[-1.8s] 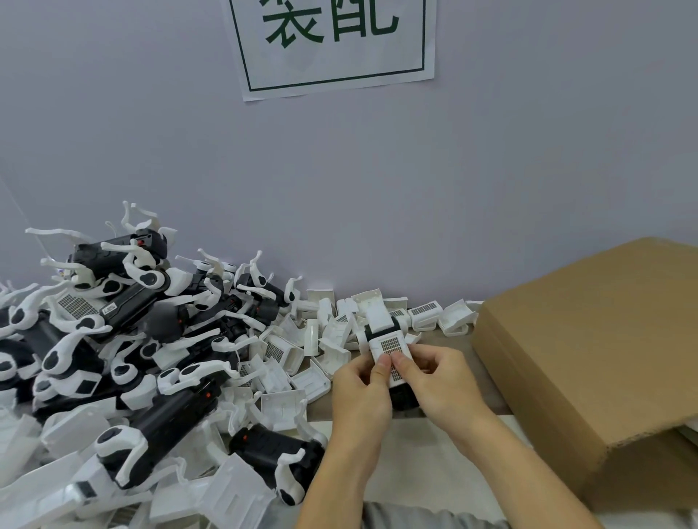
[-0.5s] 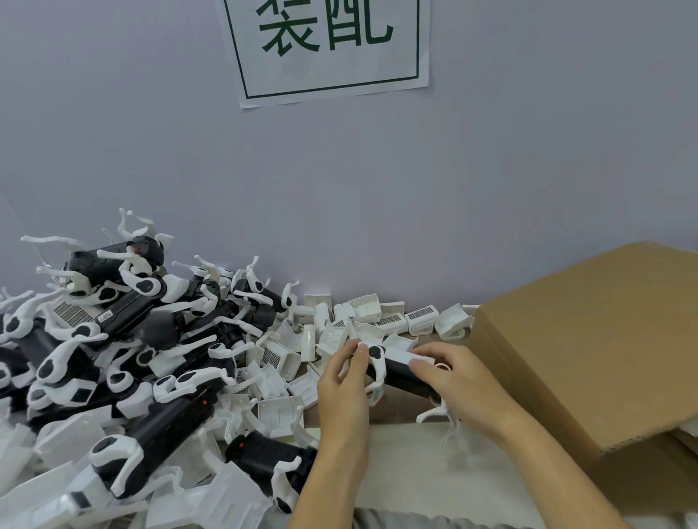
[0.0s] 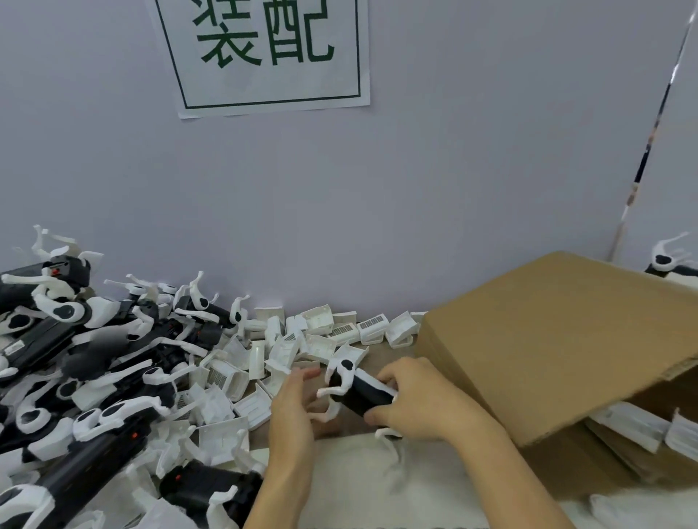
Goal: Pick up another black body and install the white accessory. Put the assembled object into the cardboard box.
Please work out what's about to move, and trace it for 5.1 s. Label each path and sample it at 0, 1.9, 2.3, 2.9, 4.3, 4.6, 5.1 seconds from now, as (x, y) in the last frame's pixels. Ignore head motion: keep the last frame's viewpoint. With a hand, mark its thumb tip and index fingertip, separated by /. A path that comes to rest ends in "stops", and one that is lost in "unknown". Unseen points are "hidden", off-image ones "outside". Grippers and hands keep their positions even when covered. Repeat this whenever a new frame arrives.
black robot dog body with white legs: (205, 312) (223, 294) (293, 313) (321, 383) (341, 376) (364, 387) (349, 371)
right hand: (366, 417)/(374, 409) (212, 300)/(224, 315) (307, 308)/(306, 319) (350, 428)/(320, 383) (349, 407)/(344, 357) (347, 378)/(363, 369) (346, 368)/(360, 352)

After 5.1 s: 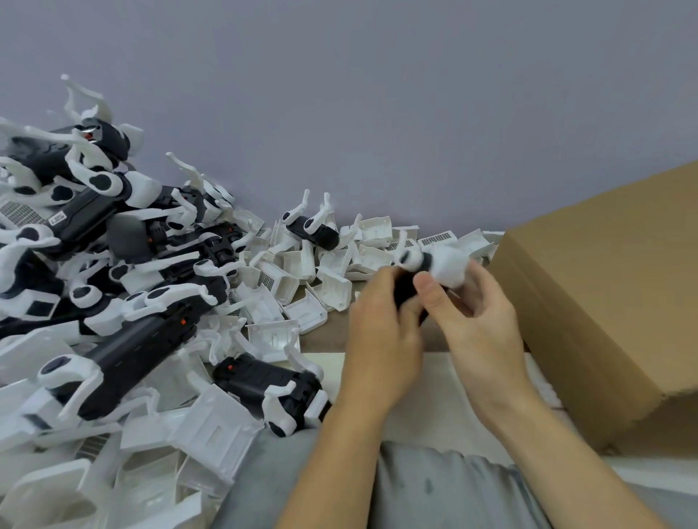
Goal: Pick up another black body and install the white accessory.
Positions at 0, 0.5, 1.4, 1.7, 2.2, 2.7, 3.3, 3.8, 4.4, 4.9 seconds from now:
black robot dog body with white legs: (420, 281) (356, 293) (386, 292) (387, 289) (388, 289) (388, 288) (386, 288) (387, 288) (388, 287) (350, 286)
left hand: (414, 293)/(419, 281) (361, 257)/(379, 275) (365, 274)/(397, 285) (365, 271)/(394, 281) (369, 273)/(394, 273) (367, 269)/(394, 271) (367, 272)/(393, 275) (367, 273)/(392, 278) (368, 272)/(395, 275) (349, 271)/(366, 275)
right hand: (422, 274)/(436, 261) (412, 296)/(384, 308) (383, 324)/(373, 300) (395, 333)/(372, 307) (381, 320)/(373, 296) (391, 337)/(368, 296) (390, 322)/(375, 291) (394, 335)/(370, 299) (386, 325)/(374, 300) (427, 326)/(412, 294)

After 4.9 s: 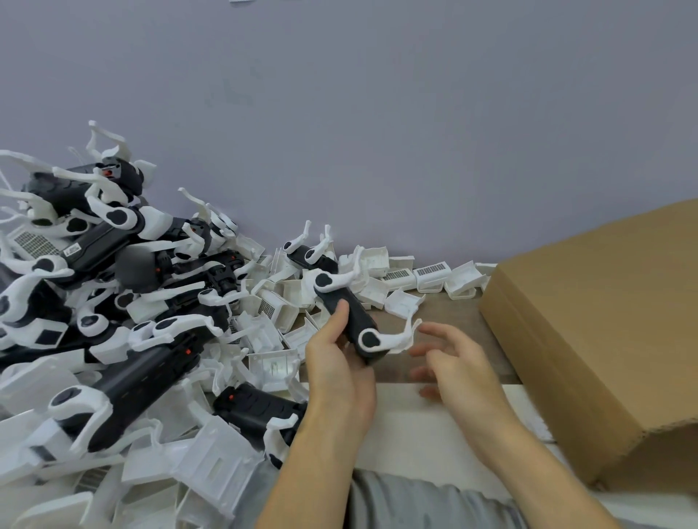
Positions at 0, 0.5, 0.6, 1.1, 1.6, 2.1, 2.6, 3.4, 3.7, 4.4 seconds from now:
black robot dog body with white legs: (350, 317) (350, 322) (348, 321) (365, 315) (394, 321) (417, 320) (403, 326) (406, 329) (408, 327) (415, 313)
white cover with grid pattern: (402, 304) (402, 304) (402, 304) (447, 290) (450, 323) (422, 324) (403, 329) (403, 326) (407, 326) (411, 306)
left hand: (349, 303)/(366, 307) (362, 287)/(372, 314) (361, 288)/(372, 316) (371, 323)/(372, 306) (383, 318)/(404, 302) (407, 313)/(435, 293) (406, 309)/(414, 302) (396, 305)/(421, 317) (408, 318)/(420, 316) (410, 319)/(419, 316)
right hand: (423, 358)/(408, 326) (436, 313)/(422, 289) (424, 307)/(407, 289) (458, 280)/(434, 280) (429, 318)/(426, 326) (410, 317)/(407, 323) (397, 332)/(389, 337) (418, 313)/(395, 321) (424, 314)/(408, 316) (422, 314)/(422, 303)

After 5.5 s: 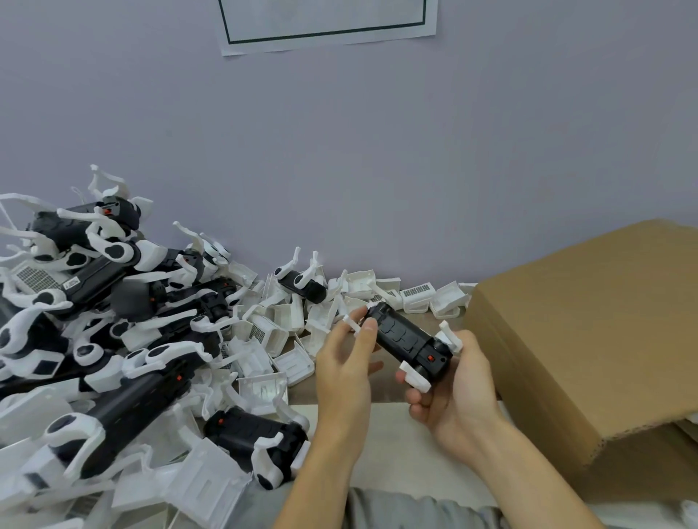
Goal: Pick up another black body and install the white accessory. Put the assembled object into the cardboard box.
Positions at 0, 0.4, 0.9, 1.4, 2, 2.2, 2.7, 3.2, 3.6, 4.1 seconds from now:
black robot dog body with white legs: (409, 341) (392, 347) (394, 358) (414, 347) outside hidden hidden hidden hidden hidden
white cover with grid pattern: (395, 334) (395, 337) (395, 349) (423, 333) hidden hidden hidden hidden hidden hidden
black robot dog body with white legs: (302, 286) (302, 286) (302, 286) (302, 286) (302, 286) (302, 286) (294, 283) (348, 247) (388, 334) (369, 331)
left hand: (371, 320)/(372, 306) (336, 313)/(354, 318) (354, 325)/(359, 325) (333, 320)/(363, 327) (355, 337)/(376, 343) (376, 356)/(390, 360) unknown
right hand: (432, 331)/(396, 352) (415, 338)/(396, 330) (413, 351)/(407, 330) (426, 366)/(434, 368) outside/(671, 209) (491, 225)/(473, 227) (292, 293)/(288, 270) (362, 243)/(365, 243) (418, 339)/(412, 343) (380, 358)/(386, 365)

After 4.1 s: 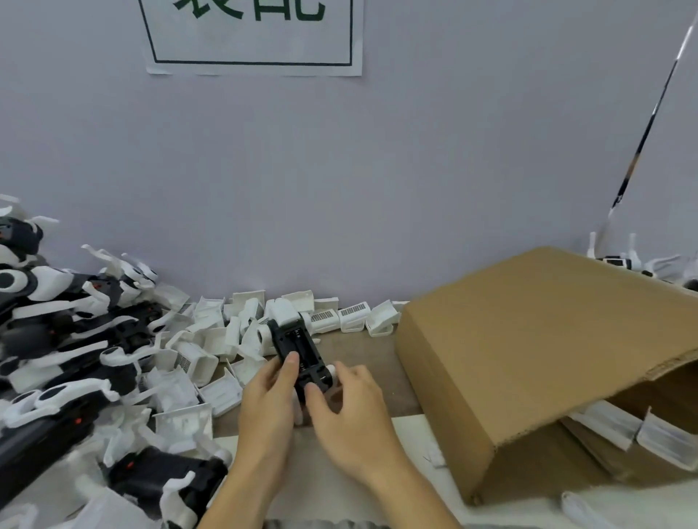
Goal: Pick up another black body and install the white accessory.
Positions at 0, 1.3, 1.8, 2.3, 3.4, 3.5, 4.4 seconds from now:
black robot dog body with white legs: (299, 354) (339, 366) (351, 371) (281, 367) (306, 372) stops
left hand: (296, 353)/(310, 362) (322, 396)/(348, 363) (341, 396)/(356, 360) (272, 337)/(301, 352) (291, 356)/(310, 355) stops
right hand: (308, 381)/(314, 388) (319, 362)/(346, 330) (331, 348)/(354, 338) (353, 356)/(343, 344) (302, 410)/(282, 391) stops

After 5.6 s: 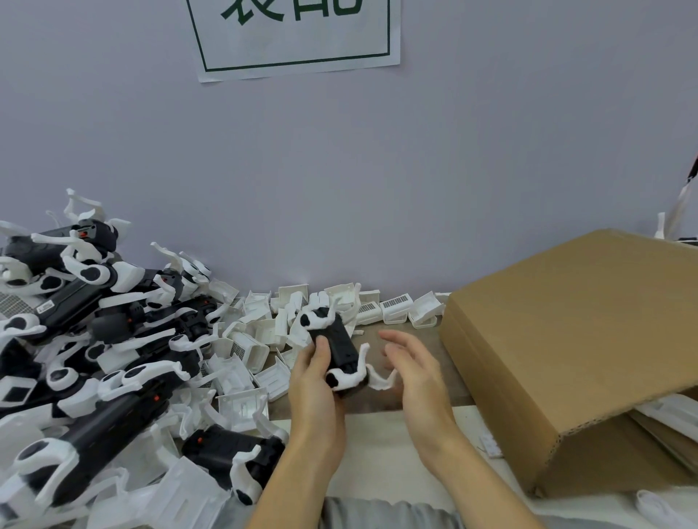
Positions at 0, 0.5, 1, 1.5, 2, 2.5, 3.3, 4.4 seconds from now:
black robot dog body with white legs: (336, 348) (338, 356) (349, 349) (354, 355) (359, 352) (356, 355) (362, 357) (371, 358)
white cover with grid pattern: (425, 310) (425, 310) (425, 310) (425, 310) (411, 308) (399, 305) (390, 350) (386, 358)
left hand: (327, 339)/(342, 337) (320, 325)/(353, 345) (335, 328)/(372, 340) (341, 336)/(366, 339) (344, 331)/(375, 339) (341, 333)/(370, 343) (346, 332)/(377, 340) (362, 336)/(391, 340)
right hand: (384, 345)/(372, 333) (332, 382)/(340, 353) (377, 341)/(350, 357) (411, 321)/(400, 319) (405, 306)/(411, 316) (394, 297)/(411, 337) (397, 382)/(379, 338) (369, 359)/(381, 331)

